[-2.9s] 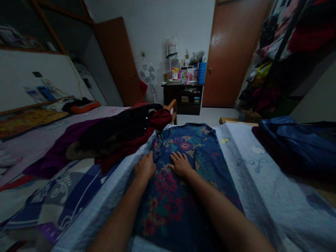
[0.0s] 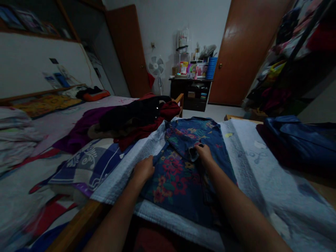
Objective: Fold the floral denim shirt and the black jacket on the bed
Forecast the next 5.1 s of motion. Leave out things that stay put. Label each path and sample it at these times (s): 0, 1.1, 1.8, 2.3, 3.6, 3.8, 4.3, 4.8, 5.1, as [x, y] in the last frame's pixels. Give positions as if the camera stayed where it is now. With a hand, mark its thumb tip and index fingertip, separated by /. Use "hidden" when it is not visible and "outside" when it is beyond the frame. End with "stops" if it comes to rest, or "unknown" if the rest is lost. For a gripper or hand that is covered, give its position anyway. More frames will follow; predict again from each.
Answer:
floral denim shirt: [188, 160] [203, 160] [204, 161] [204, 162] [204, 162] [205, 163] [204, 163] [203, 160] [203, 161]
left hand: [153, 167]/[153, 161] [187, 188]/[188, 171] [188, 182]/[188, 170] [189, 187]/[188, 172] [190, 188]/[189, 174] [190, 194]/[191, 181] [167, 188]/[170, 178] [164, 188]/[168, 183] [168, 194]/[171, 185]
right hand: [195, 145]/[195, 145] [236, 142]/[240, 142] [226, 188]/[230, 183] [231, 195]/[233, 184] [237, 204]/[234, 204] [237, 198]/[235, 198] [211, 185]/[209, 190] [183, 169]/[185, 164] [202, 173]/[201, 167]

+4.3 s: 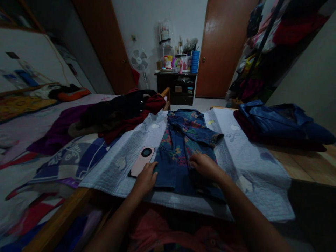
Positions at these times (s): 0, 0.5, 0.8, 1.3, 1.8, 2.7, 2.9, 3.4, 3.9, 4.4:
left hand: [156, 171]/[158, 163] [153, 172]/[156, 168] [157, 176]/[159, 169] [208, 190]/[210, 171] [208, 191]/[198, 157] [185, 175]/[188, 162] [164, 162]/[162, 153] [169, 165]/[171, 154] [170, 166]/[175, 157] [154, 166]/[159, 159]
right hand: [193, 162]/[191, 167] [170, 154]/[171, 150] [186, 154]/[185, 150] [213, 168]/[218, 168] [194, 174]/[193, 165] [223, 184]/[224, 186] [210, 173]/[209, 173] [176, 156]/[173, 152] [181, 154]/[178, 150] [171, 155]/[173, 150]

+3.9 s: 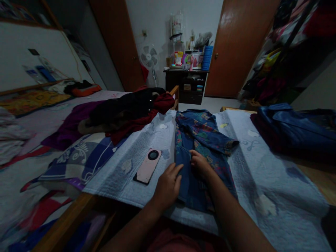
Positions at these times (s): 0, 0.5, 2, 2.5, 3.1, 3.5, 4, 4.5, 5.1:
left hand: [179, 176]/[184, 165] [161, 174]/[167, 166] [178, 169]/[175, 157] [178, 172]/[181, 163] [208, 189]/[210, 181] [183, 148]/[181, 144] [191, 164]/[194, 167] [206, 169]/[210, 171] [210, 173]/[212, 165]
right hand: [191, 161]/[187, 155] [179, 161]/[182, 156] [184, 157]/[184, 154] [219, 164]/[213, 161] [226, 172]/[223, 163] [231, 171]/[228, 166] [225, 188]/[222, 173] [206, 199]/[201, 186] [234, 206]/[232, 202]

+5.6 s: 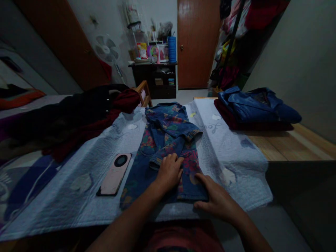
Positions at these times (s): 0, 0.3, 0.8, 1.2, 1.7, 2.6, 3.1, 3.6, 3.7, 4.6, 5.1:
left hand: [180, 170]/[183, 159] [165, 169]/[172, 157] [170, 158]/[173, 155] [149, 125]/[155, 124] [155, 143]/[160, 137] [172, 149]/[175, 146] [177, 152]/[180, 149] [174, 153]/[177, 146] [174, 153]/[177, 146] [151, 137]/[154, 135] [170, 160]/[174, 154]
right hand: [199, 203]/[195, 176] [193, 202]/[187, 178] [183, 194]/[176, 180] [186, 180]/[181, 182] [175, 196]/[171, 191] [178, 181]/[180, 162] [185, 157]/[185, 147] [182, 178]/[182, 161] [182, 185]/[181, 166] [169, 193]/[166, 173] [185, 141]/[189, 134]

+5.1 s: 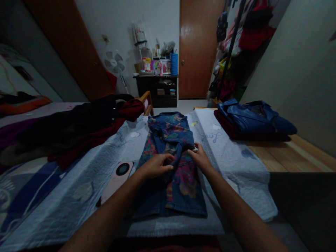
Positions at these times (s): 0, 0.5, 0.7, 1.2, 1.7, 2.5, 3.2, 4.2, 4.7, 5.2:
left hand: [173, 169]/[177, 163] [167, 165]/[167, 154] [166, 167]/[170, 155] [177, 174]/[173, 156] [171, 181]/[174, 160] [171, 187]/[179, 176] [171, 184]/[178, 179] [184, 188]/[183, 169] [186, 190]/[183, 169] [187, 175]/[186, 164]
right hand: [188, 150]/[191, 143] [188, 136]/[188, 137] [179, 125]/[179, 126] [187, 144]/[187, 141] [181, 190]/[180, 162] [196, 190]/[190, 178] [200, 187]/[194, 177] [184, 168]/[182, 158] [181, 149]/[181, 143] [178, 139]/[181, 133]

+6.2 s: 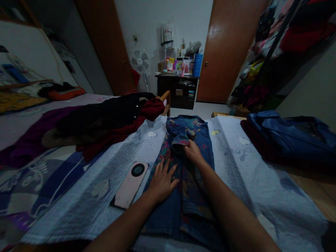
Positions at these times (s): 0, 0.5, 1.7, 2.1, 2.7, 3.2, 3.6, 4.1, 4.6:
left hand: [178, 180]/[177, 165] [174, 169]/[174, 160] [178, 131]/[176, 128] [182, 136]/[179, 131] [182, 133]/[179, 127] [178, 127]/[176, 123] [181, 127]/[179, 123] [178, 128]/[177, 124] [183, 132]/[179, 129]
right hand: [186, 146]/[182, 144] [206, 144]/[197, 141] [228, 136]/[231, 135] [241, 142]/[247, 139] [196, 144]/[196, 139] [201, 150]/[203, 147] stops

